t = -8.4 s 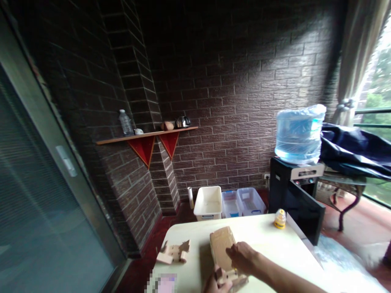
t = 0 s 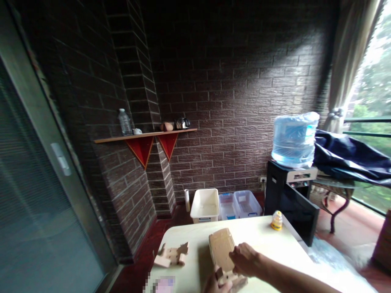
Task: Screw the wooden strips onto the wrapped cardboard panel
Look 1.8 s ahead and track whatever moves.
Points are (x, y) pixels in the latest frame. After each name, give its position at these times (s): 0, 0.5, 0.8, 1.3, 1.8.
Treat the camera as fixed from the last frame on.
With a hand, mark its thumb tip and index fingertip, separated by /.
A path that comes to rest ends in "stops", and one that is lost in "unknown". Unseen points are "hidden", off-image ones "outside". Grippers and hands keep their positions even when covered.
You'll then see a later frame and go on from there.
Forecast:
right hand: (236, 271)/(236, 260) (235, 270)/(234, 263) (238, 265)/(233, 258) (234, 265)/(233, 255) (239, 262)/(238, 259)

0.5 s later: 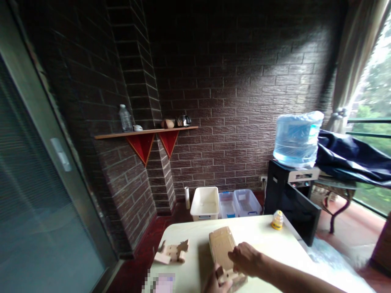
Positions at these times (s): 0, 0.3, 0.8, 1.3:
right hand: (235, 269)/(233, 262) (238, 264)/(233, 257) (234, 264)/(233, 254) (239, 261)/(238, 258)

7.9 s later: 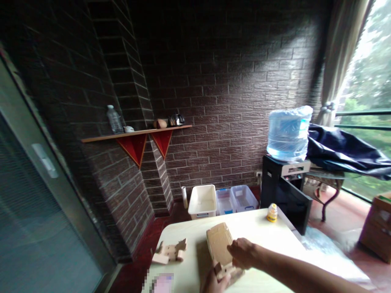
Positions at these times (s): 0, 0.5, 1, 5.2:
right hand: (236, 264)/(233, 255) (234, 263)/(234, 259) (233, 254)/(231, 256) (237, 262)/(235, 256)

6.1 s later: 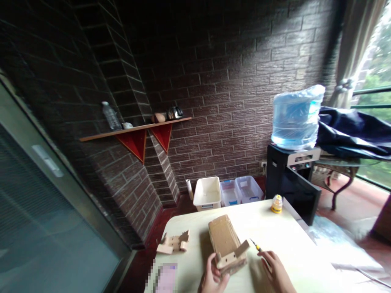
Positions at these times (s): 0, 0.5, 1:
left hand: (229, 274)/(216, 254) (225, 264)/(219, 246) (225, 264)/(225, 256)

